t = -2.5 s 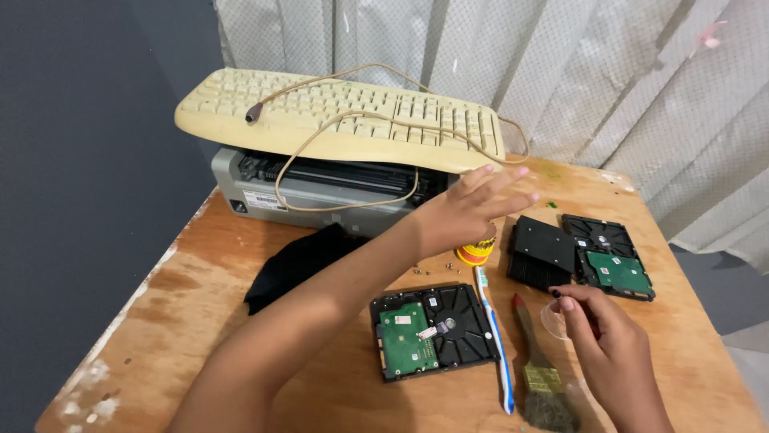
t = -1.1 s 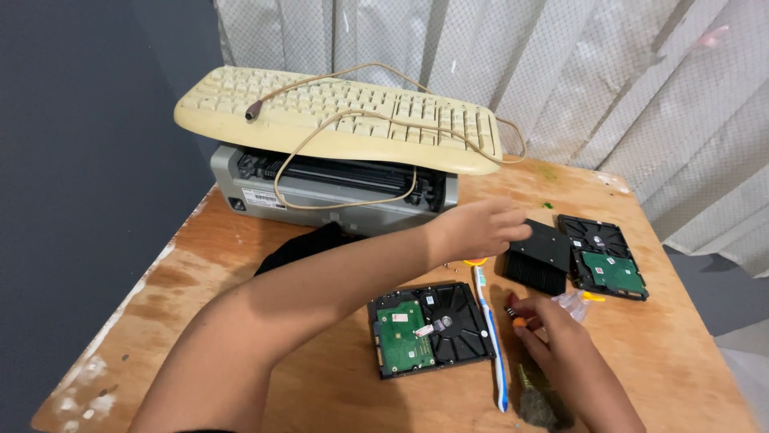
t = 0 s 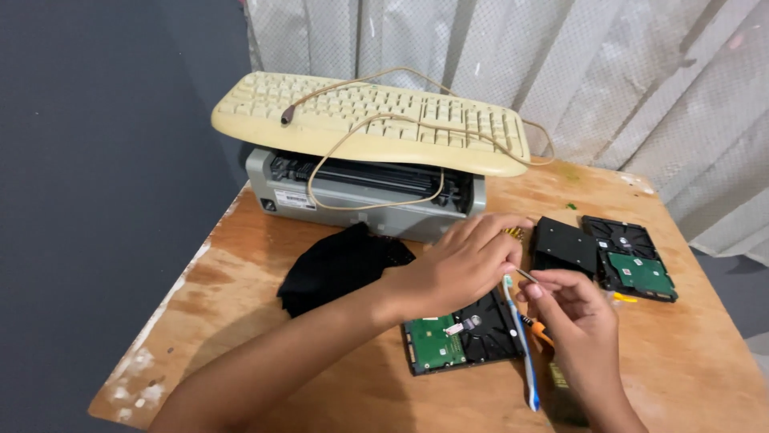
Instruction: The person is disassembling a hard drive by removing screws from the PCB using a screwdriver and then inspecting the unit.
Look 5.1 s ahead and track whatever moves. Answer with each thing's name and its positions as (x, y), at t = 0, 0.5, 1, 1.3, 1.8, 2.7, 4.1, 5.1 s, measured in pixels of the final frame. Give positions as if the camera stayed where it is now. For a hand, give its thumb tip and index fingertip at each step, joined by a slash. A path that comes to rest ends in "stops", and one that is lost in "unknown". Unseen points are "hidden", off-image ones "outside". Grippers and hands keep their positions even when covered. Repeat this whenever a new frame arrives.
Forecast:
metal screwdriver bit: (526, 275) (471, 258) (448, 297) (448, 296) (448, 297) (449, 296) (457, 283) (454, 282)
left hand: (508, 265)/(510, 265) (417, 299)/(420, 283) (401, 316)/(410, 296) (401, 316)/(410, 296) (401, 316)/(411, 296) (402, 311)/(412, 292) (423, 309)/(434, 274) (430, 308)/(439, 278)
right hand: (532, 288)/(532, 277) (475, 267)/(475, 250) (453, 299)/(449, 293) (452, 300)/(450, 296) (455, 300)/(449, 295) (453, 300)/(449, 292) (463, 289)/(466, 281) (456, 293)/(465, 286)

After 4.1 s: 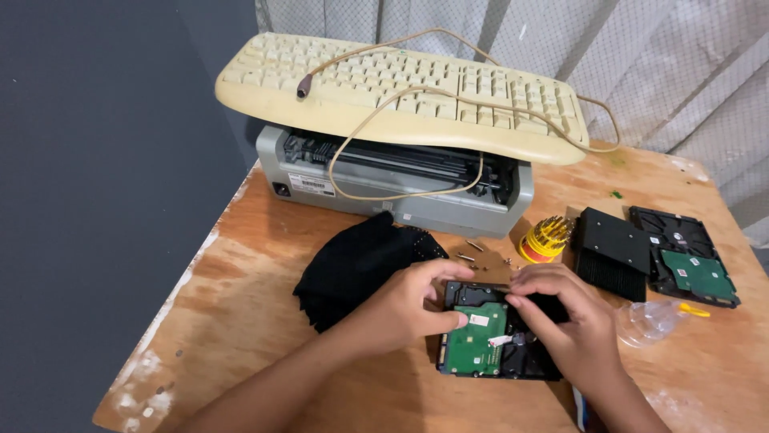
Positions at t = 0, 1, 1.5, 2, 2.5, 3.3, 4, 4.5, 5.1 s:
hard drive with white label: (501, 336) (503, 337) (503, 337) (501, 337) (502, 338) (502, 339) (499, 335) (520, 312) (502, 270)
metal screwdriver bit: (505, 292) (501, 290) (503, 293) (502, 297) (496, 296) (499, 297) (609, 263) (690, 238) hidden
left hand: (464, 320)/(474, 277) (475, 322)/(481, 284) (476, 328)/(484, 288) (472, 330)/(480, 290) (473, 326)/(481, 283) (472, 330)/(481, 286) (472, 326)/(479, 284) (461, 296)/(475, 265) (444, 263)/(445, 231)
right hand: (511, 300)/(515, 291) (503, 304)/(514, 296) (508, 308)/(513, 302) (519, 318)/(508, 308) (495, 304)/(509, 294) (503, 311)/(509, 305) (533, 328)/(527, 320) (700, 240)/(716, 238) (608, 268)/(596, 260)

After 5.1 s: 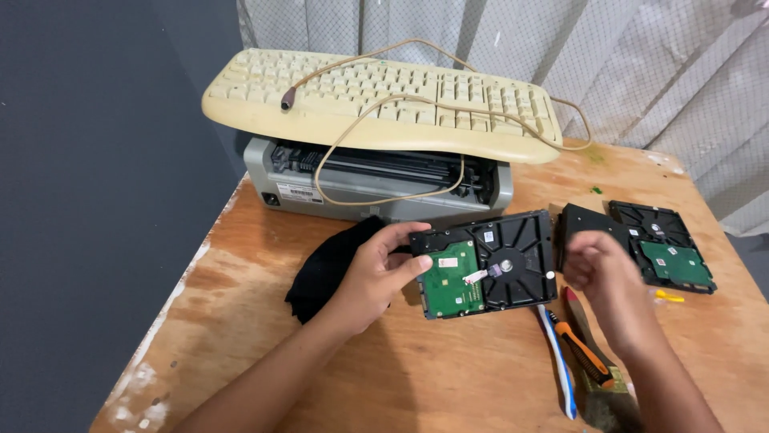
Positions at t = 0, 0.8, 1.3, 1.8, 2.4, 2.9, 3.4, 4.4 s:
hard drive with white label: (484, 265) (492, 256) (482, 263) (474, 300) (473, 266) (476, 263) (481, 248) (490, 251)
left hand: (429, 261)/(429, 230) (448, 300)/(445, 233) (431, 295)/(436, 245) (430, 263)/(436, 226) (437, 287)/(404, 213) (440, 295)/(406, 216) (428, 266)/(414, 215) (442, 276)/(436, 229)
right hand: (587, 258)/(575, 251) (557, 264)/(552, 280) (543, 276)/(535, 274) (522, 311)/(565, 343) (535, 279)/(519, 259) (542, 276)/(525, 256) (568, 256)/(593, 215) (544, 269)/(580, 292)

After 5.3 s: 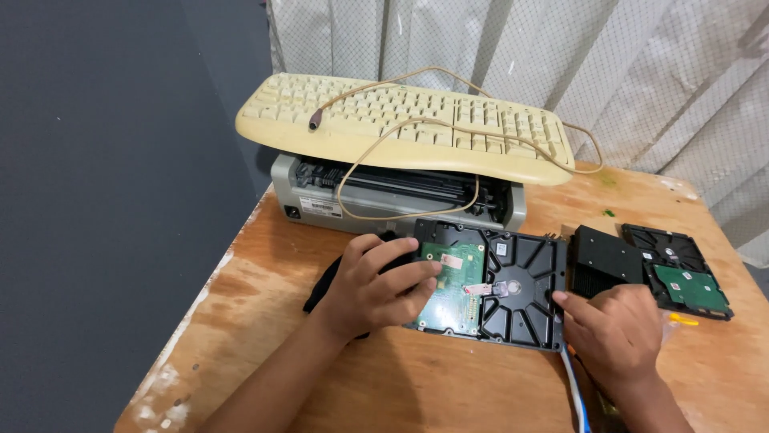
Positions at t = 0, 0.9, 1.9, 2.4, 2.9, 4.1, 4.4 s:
hard drive with white label: (487, 285) (483, 284) (498, 358) (473, 354) (477, 363) stops
left hand: (433, 270)/(426, 286) (423, 266)/(432, 282) (470, 324)/(460, 295) (450, 320)/(446, 315) (444, 335)/(432, 327) (441, 338)/(438, 303) (441, 339)/(438, 301)
right hand: (573, 292)/(555, 296) (562, 301)/(550, 296) (524, 308)/(534, 338) (532, 324)/(513, 319) (562, 290)/(553, 284) (563, 271)/(545, 266) (563, 276)/(541, 262)

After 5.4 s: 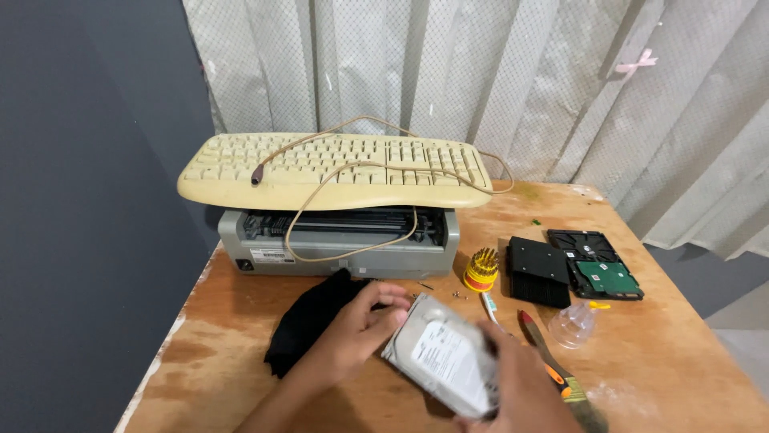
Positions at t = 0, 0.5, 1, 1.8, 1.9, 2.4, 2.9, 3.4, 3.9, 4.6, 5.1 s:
hard drive with white label: (442, 355) (558, 228) (488, 208) (478, 216) (476, 216) (471, 218) (481, 232) stops
hard drive with green and black label: (594, 263) (594, 263) (594, 263) (594, 263) (594, 263) (594, 263) (594, 263) (597, 263) (600, 267) (605, 268) (674, 227)
left hand: (403, 315)/(407, 297) (424, 328)/(434, 338) (422, 330)/(433, 339) (424, 339)/(433, 342) (425, 339)/(434, 342) (425, 342)/(434, 343) (426, 342)/(434, 344) stops
right hand: (459, 427)/(486, 317) (561, 270)/(601, 197) (480, 224)/(513, 189) (465, 233)/(503, 219) (461, 232)/(495, 212) (454, 242)/(496, 217) (535, 218)/(551, 204) (584, 284)/(632, 270) (592, 290)/(648, 265) (635, 280)/(649, 272) (706, 283)/(727, 247)

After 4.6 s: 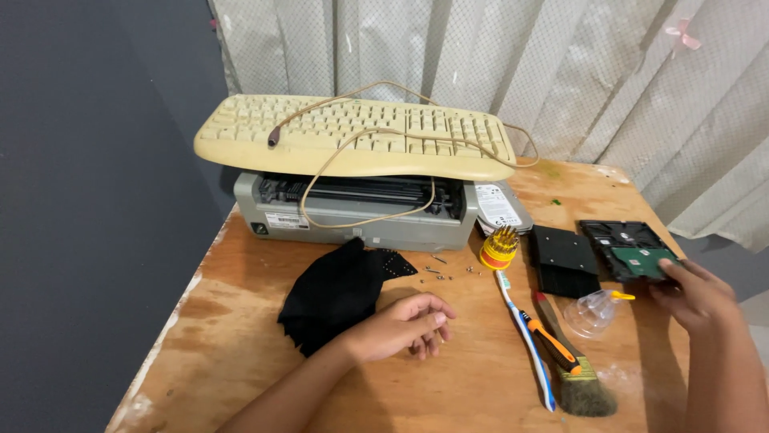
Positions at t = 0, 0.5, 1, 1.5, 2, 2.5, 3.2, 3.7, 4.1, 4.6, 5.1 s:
hard drive with green and black label: (631, 250) (712, 211) (471, 299) (467, 285) (486, 309) (492, 316) (506, 336) (485, 280) (491, 286) (464, 348) (469, 354)
left hand: (443, 317)/(451, 320) (444, 318)/(453, 321) (441, 305)/(440, 275) (438, 298)/(429, 259) (439, 303)/(431, 314) (444, 313)/(437, 326) (437, 284)/(461, 285) (439, 296)/(436, 273) (447, 308)/(443, 284) (439, 324)/(429, 296) (441, 326)/(429, 301)
right hand: (658, 266)/(673, 259) (733, 272)/(762, 236) (518, 293)/(523, 250) (506, 317)/(508, 276) (536, 310)/(534, 316) (542, 331)/(546, 331) (581, 320)/(554, 310) (527, 298)/(539, 251) (534, 294)/(543, 255) (500, 335)/(494, 290) (501, 339)/(495, 304)

